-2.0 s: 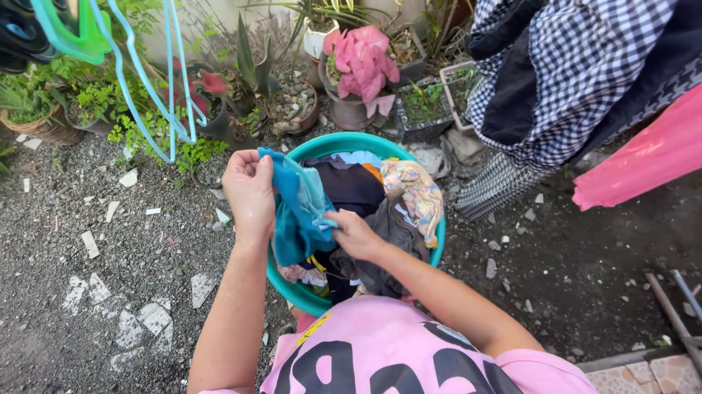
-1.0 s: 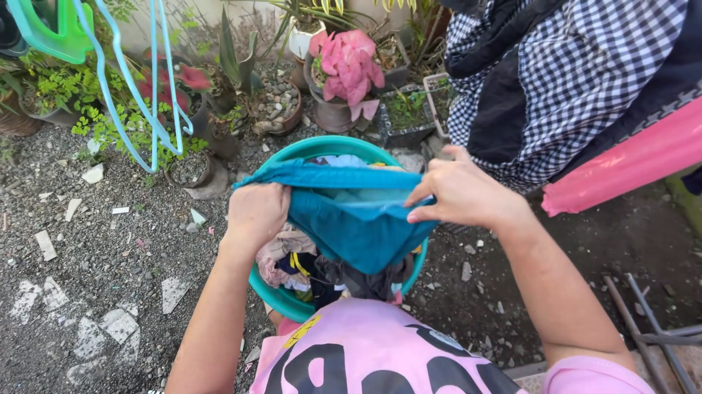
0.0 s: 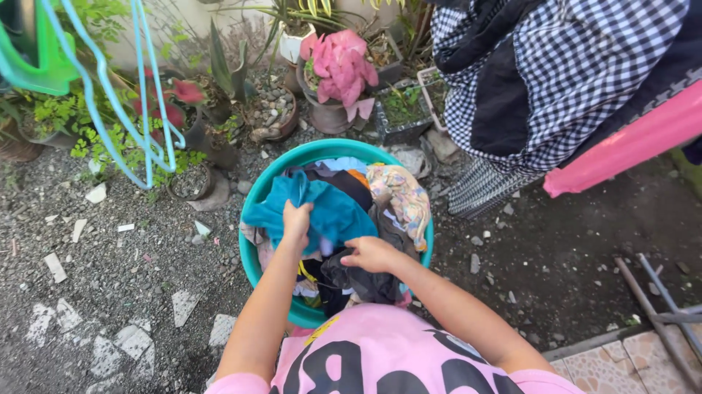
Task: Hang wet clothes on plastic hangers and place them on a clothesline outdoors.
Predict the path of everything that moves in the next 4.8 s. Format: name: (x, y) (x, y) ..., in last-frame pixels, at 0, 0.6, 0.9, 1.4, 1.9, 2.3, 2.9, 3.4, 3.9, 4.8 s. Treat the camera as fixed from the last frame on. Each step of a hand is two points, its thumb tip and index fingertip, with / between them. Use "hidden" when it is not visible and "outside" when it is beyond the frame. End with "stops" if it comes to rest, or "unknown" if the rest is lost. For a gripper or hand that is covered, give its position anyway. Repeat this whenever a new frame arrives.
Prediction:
teal athletic shorts: (313, 213) (344, 200) (358, 215) (355, 204) (340, 147) (332, 164) (336, 171) (335, 200) (332, 193) (336, 188)
light blue plastic hanger: hidden hidden hidden hidden hidden hidden (151, 63) (151, 63) (157, 38) outside
left hand: (311, 206)/(298, 198) (276, 207)/(274, 205) (334, 209)/(330, 200) (286, 181)/(288, 177) (239, 171)/(236, 127) (265, 180)/(253, 128) (270, 185)/(282, 163) (316, 174)/(319, 152) (303, 174)/(305, 142) (308, 171)/(305, 134)
right hand: (343, 259)/(346, 241) (365, 223)/(377, 224) (375, 241)/(381, 243) (427, 205)/(424, 185) (447, 122)/(432, 109) (407, 165)/(400, 134) (391, 111)/(390, 106) (154, 48)/(150, 33) outside outside

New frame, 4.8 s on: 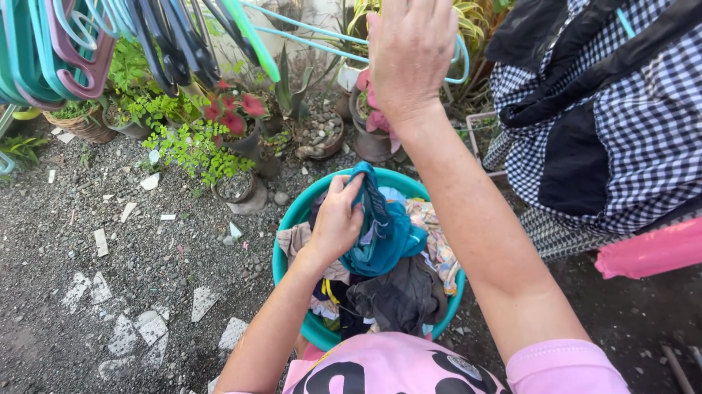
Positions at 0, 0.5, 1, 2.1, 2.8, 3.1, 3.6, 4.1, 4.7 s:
teal athletic shorts: (382, 228) (382, 230) (384, 230) (373, 229) (373, 221) (377, 232) (393, 239) (386, 237) (389, 230)
light blue plastic hanger: (356, 38) (343, 64) hidden (411, 169) (393, 234) (382, 236) (398, 235) (397, 224) (406, 216)
left hand: (358, 207)/(362, 173) (363, 208)/(363, 170) (364, 211)/(364, 168) (360, 211)/(364, 170) (283, 236)/(306, 209) (300, 251)/(322, 227) (301, 271)/(332, 241) (289, 258)/(321, 224) (296, 246)/(327, 212)
right hand: (369, 21)/(389, 0) (365, 3)/(378, 3) unknown

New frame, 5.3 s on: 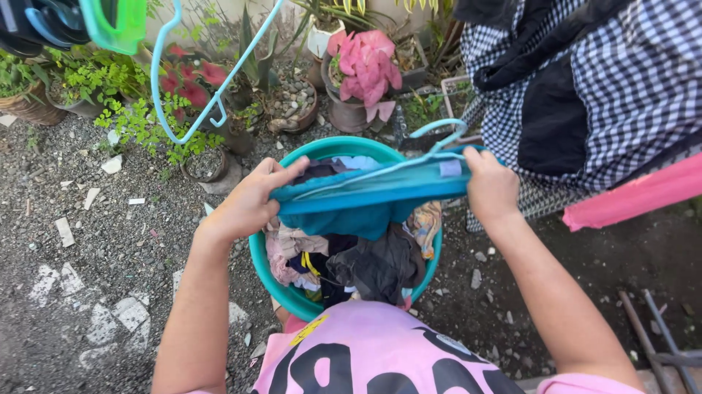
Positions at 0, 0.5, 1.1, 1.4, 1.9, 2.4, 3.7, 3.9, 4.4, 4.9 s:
teal athletic shorts: (367, 195) (371, 192) (375, 201) (374, 200) (379, 190) (365, 179) (528, 97) (613, 51) (545, 60) (531, 101)
light blue plastic hanger: (384, 173) (388, 175) (386, 187) (385, 184) (379, 162) (377, 151) outside hidden hidden hidden
left hand: (271, 206)/(302, 162) (277, 199)/(288, 181) (276, 213)/(286, 200) (276, 214)/(293, 194) (313, 212)/(317, 173) (283, 181)/(304, 163) (359, 164)/(368, 138) (358, 163)/(363, 135) (316, 138)/(294, 83) (334, 187)/(335, 170)
right hand: (472, 166)/(465, 162) (483, 171)/(477, 167) (485, 176)/(477, 171) (476, 172)/(471, 171) (447, 169)/(441, 163) (466, 158)/(480, 132) (632, 132)/(622, 131) (698, 39)/(682, 32) (617, 40)/(639, 18) (381, 223)/(401, 197)

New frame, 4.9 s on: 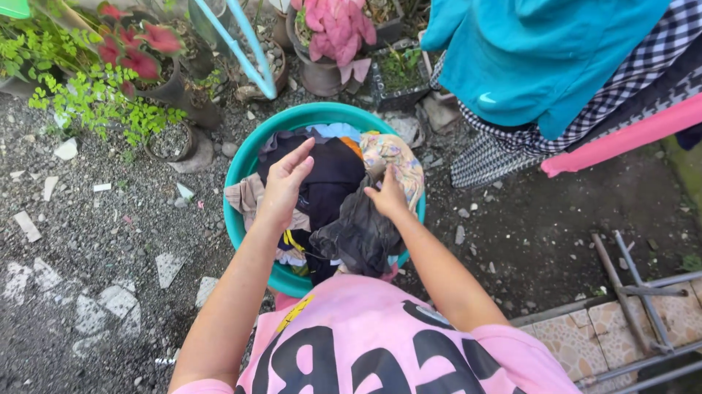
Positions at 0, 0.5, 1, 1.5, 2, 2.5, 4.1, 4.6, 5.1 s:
gray-brown shorts with white pockets: (360, 232) (358, 234) (337, 238) (299, 230) hidden (278, 208) (260, 207) (325, 170) (437, 212)
light blue plastic hanger: (239, 46) (239, 46) (239, 46) (239, 46) (239, 46) (239, 46) hidden (386, 73) (395, 76)
left hand: (312, 161)/(312, 142) (319, 184)/(320, 164) (339, 201)/(326, 168) (291, 150)/(296, 136) (338, 198)/(298, 152) (241, 164)/(247, 153) (300, 122)/(301, 115) (280, 101)/(288, 98) (318, 91)/(331, 77)
right hand: (365, 192)/(385, 164) (372, 176)/(381, 164) (336, 182)/(345, 177) (338, 166)/(326, 148) (354, 111)/(349, 101) (400, 119)/(400, 104) unknown

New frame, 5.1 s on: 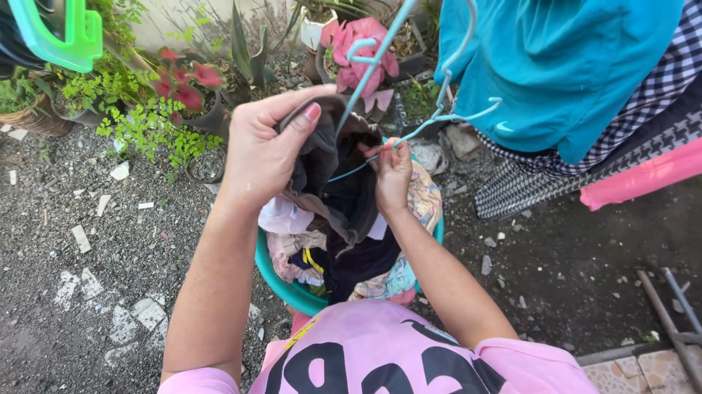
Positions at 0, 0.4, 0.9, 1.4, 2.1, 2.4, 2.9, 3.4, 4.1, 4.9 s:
gray-brown shorts with white pockets: (335, 175) (331, 166) (347, 153) (377, 171) (378, 135) (377, 160) (388, 159) (409, 95) (495, 7) outside
light blue plastic hanger: (406, 98) (358, 132) (352, 148) (379, 128) (372, 101) (346, 105) (337, 92) (390, 50) outside outside
houndstooth patterned pants: (570, 175) (570, 175) (570, 175) (570, 175) (570, 175) (570, 175) (570, 175) (570, 175) (570, 175) outside
left hand: (317, 109)/(329, 97) (238, 137)/(249, 120) (231, 188)/(255, 151) (303, 187)/(293, 141) (279, 124)/(286, 109) (270, 116)/(280, 106) (276, 116)/(289, 101) (326, 9)/outside outside outside
right hand: (383, 145)/(384, 145) (431, 122)/(425, 124) (439, 122)/(429, 115) (442, 117)/(433, 109) (505, 139)/(536, 94) (490, 148)/(491, 127) (515, 183)/(520, 158) (578, 98)/(571, 90) outside outside

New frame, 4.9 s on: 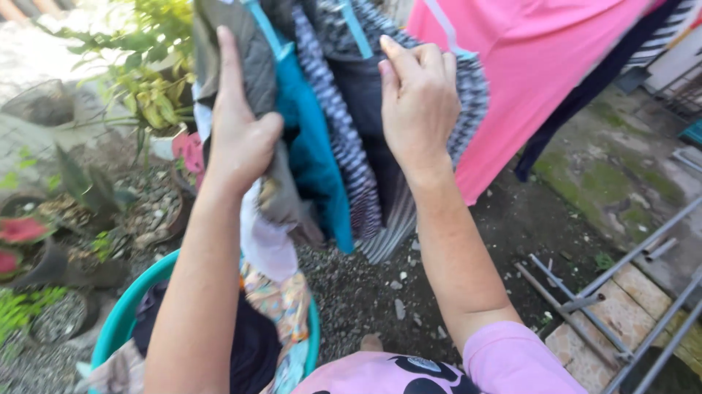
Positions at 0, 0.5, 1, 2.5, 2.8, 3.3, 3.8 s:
gray-brown shorts with white pockets: (261, 142) (332, 112) (375, 90) (404, 51) (380, 68) (421, 33) (405, 7)
houndstooth patterned pants: (461, 104) (425, 73) (468, 56) outside stops
pink pants: (526, 66) (526, 66) (526, 66) (525, 19) outside stops
dark slate shorts: (367, 120) (367, 120) (367, 120) (367, 120) (367, 120) (476, 70) (472, 32)
left hand: (270, 118)/(217, 29) (334, 77)/outside (385, 52)/outside (401, 13)/outside (381, 19)/outside outside (438, 2)/outside
right hand: (385, 64)/(388, 37) (437, 23)/(431, 10) outside outside outside outside outside

